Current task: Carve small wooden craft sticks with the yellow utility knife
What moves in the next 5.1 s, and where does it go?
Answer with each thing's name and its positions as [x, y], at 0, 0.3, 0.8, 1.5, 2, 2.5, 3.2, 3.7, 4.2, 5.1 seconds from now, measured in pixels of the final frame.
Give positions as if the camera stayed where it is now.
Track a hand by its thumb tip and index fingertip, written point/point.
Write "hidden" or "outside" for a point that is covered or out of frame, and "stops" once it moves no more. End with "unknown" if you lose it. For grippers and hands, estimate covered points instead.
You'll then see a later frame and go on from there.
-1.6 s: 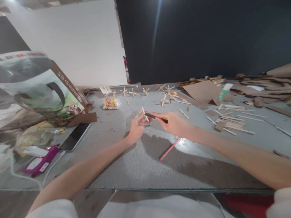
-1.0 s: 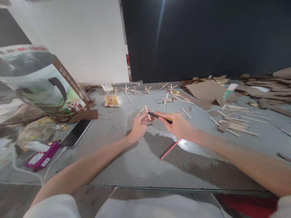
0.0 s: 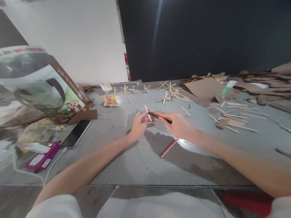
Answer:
yellow and black utility knife: [161, 117] [162, 119] [160, 122] [159, 123] [155, 121] [154, 121] [164, 122] [162, 124] [162, 124] [159, 124]
small wooden craft stick: [148, 113] [149, 113] [145, 112] [145, 114] [146, 113] [146, 115] [142, 112] [143, 112] [143, 112] [145, 114]
left hand: [151, 122]/[152, 111] [151, 123]/[152, 111] [152, 117]/[140, 101] [149, 118]/[147, 109] [151, 117]/[148, 113] [154, 118]/[149, 113] [152, 114]/[144, 109] [154, 116]/[149, 113] [154, 116]/[149, 113] [153, 118]/[151, 115]
right hand: [161, 119]/[153, 113] [161, 120]/[155, 114] [161, 125]/[153, 115] [160, 126]/[151, 117] [159, 128]/[153, 117] [168, 135]/[156, 120] [164, 124]/[159, 117] [163, 127]/[156, 119] [163, 127]/[156, 119] [163, 129]/[157, 121]

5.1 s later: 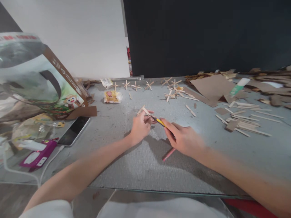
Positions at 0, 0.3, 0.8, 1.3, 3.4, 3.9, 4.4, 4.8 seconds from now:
yellow and black utility knife: [162, 124] [161, 123] [160, 123] [177, 109] [172, 120] [172, 120] [169, 120] [165, 118]
small wooden craft stick: [147, 113] [148, 111] [148, 112] [155, 114] [162, 127] stops
left hand: [156, 117]/[153, 114] [157, 119]/[154, 114] [156, 120]/[153, 113] [152, 119]/[154, 117] [156, 125]/[153, 127] stops
right hand: [166, 129]/[160, 120] [166, 129]/[160, 122] [165, 129]/[160, 122] [178, 112]/[173, 109] [169, 120]/[173, 125] [169, 121]/[172, 125] [167, 120]/[173, 126] [163, 119]/[174, 123]

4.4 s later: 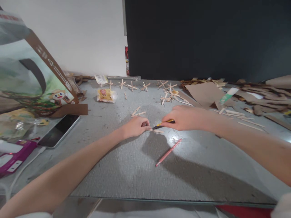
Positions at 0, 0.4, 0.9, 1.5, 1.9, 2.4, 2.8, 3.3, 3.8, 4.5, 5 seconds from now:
yellow and black utility knife: [164, 124] [160, 121] [161, 121] [161, 119] [166, 112] [159, 122] [158, 125] [157, 125] [157, 122] [154, 123] [156, 121]
small wooden craft stick: [156, 131] [155, 130] [155, 131] [150, 123] [148, 107] [143, 114] [144, 114] [143, 115] [143, 114] stops
left hand: [150, 128]/[147, 130] [150, 127]/[148, 130] [149, 126]/[147, 128] [133, 108]/[133, 107] [142, 113]/[143, 108] [147, 118]/[144, 109] [146, 120]/[147, 113] [148, 120]/[146, 114] [147, 120]/[145, 113] [145, 118]/[145, 117] [143, 119]/[144, 121]
right hand: [162, 124]/[167, 130] [158, 123]/[168, 127] [157, 123]/[163, 126] [159, 118]/[167, 125] [165, 113]/[164, 119] [159, 127]/[152, 117] [161, 130]/[152, 117] [159, 131]/[150, 118] [159, 128]/[150, 117] [156, 127]/[148, 114] [158, 127]/[149, 117]

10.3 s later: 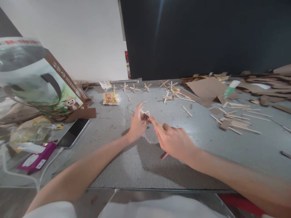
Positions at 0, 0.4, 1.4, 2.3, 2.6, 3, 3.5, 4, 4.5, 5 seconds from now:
yellow and black utility knife: [155, 125] [153, 124] [165, 119] [171, 116] [171, 114] [171, 113] [169, 114] [173, 110] [175, 109] [168, 116]
small wooden craft stick: [145, 113] [146, 114] [153, 120] [158, 119] [157, 120] [158, 120] [156, 121] [163, 122] [161, 116] [156, 111]
left hand: [150, 115]/[147, 103] [150, 117]/[149, 106] [161, 121]/[150, 119] [159, 118]/[154, 120] [160, 121]/[156, 122] [160, 121]/[159, 122] [161, 121]/[159, 125] [162, 122]/[164, 127] [161, 119]/[160, 124] [157, 115]/[154, 120]
right hand: [160, 133]/[151, 118] [161, 134]/[152, 119] [161, 124]/[164, 128] [166, 120]/[171, 123] [166, 118]/[169, 122] [166, 118]/[171, 123] [164, 118]/[171, 123] [167, 115]/[174, 123] [180, 110]/[173, 117] [172, 119]/[166, 115]

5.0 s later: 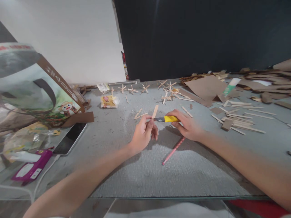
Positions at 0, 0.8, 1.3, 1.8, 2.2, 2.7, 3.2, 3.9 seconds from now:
yellow and black utility knife: [167, 119] [178, 115] [177, 114] [165, 123] [178, 110] [175, 127] stops
small wooden craft stick: [154, 114] [161, 125] [163, 125] [165, 138] [167, 138] [166, 135] stops
left hand: [155, 119]/[153, 123] [161, 123]/[162, 133] [162, 125]/[161, 134] [161, 139]/[159, 141] [170, 140]/[171, 132] [173, 146]/[169, 129] unknown
right hand: [171, 121]/[165, 118] [166, 119]/[175, 127] [166, 118]/[177, 127] [163, 128]/[170, 130] [176, 113]/[181, 119] [177, 129]/[182, 128] [176, 131]/[180, 129] [175, 131]/[180, 129]

